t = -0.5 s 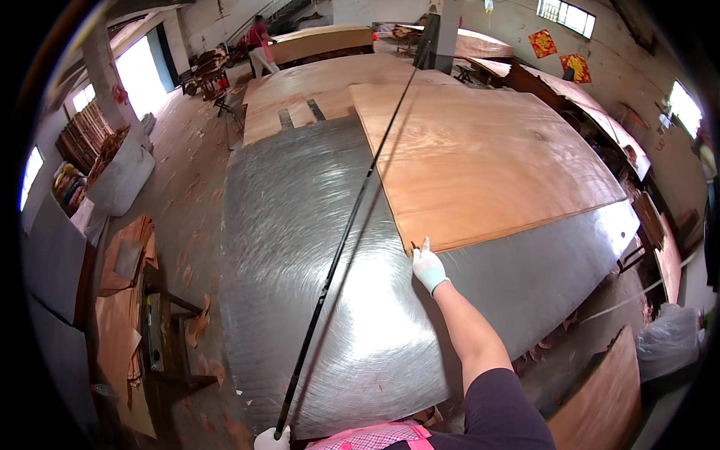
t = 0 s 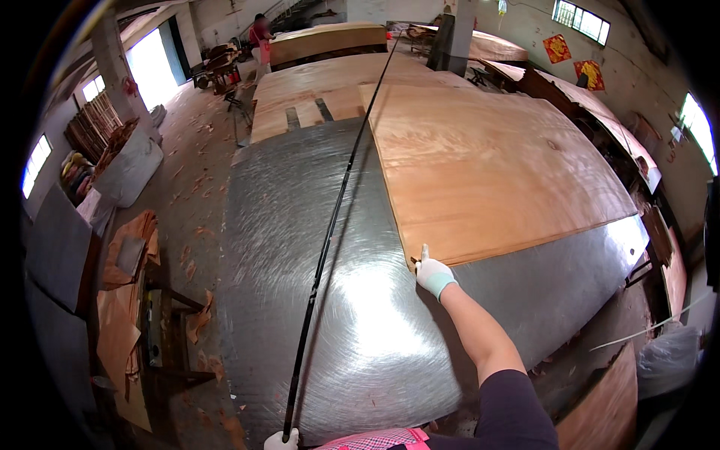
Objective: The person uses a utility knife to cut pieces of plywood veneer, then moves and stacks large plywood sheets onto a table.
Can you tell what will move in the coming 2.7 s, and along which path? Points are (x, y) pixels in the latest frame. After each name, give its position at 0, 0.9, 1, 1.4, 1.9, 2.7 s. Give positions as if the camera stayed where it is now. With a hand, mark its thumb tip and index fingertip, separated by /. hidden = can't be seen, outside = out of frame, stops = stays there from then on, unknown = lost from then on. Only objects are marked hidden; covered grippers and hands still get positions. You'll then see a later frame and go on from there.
long black pole: (330, 234) (329, 224) (332, 224) (349, 230) (327, 234) (365, 228)
large plywood veneer sheet: (489, 166) (494, 157) (498, 158) (497, 168) (486, 175) (492, 212)
utility knife: (414, 261) (462, 220) (470, 234) (441, 253) (409, 266) (453, 359)
left hand: (293, 430)/(293, 440) (293, 428)/(292, 438) (291, 425)/(290, 434) (289, 421)/(291, 431) (289, 426)/(291, 435) (287, 406)/(283, 413)
right hand: (418, 263)/(427, 243) (444, 221)/(443, 217) (453, 236)/(452, 230) (428, 260)/(427, 253) (404, 272)/(426, 260) (464, 361)/(466, 360)

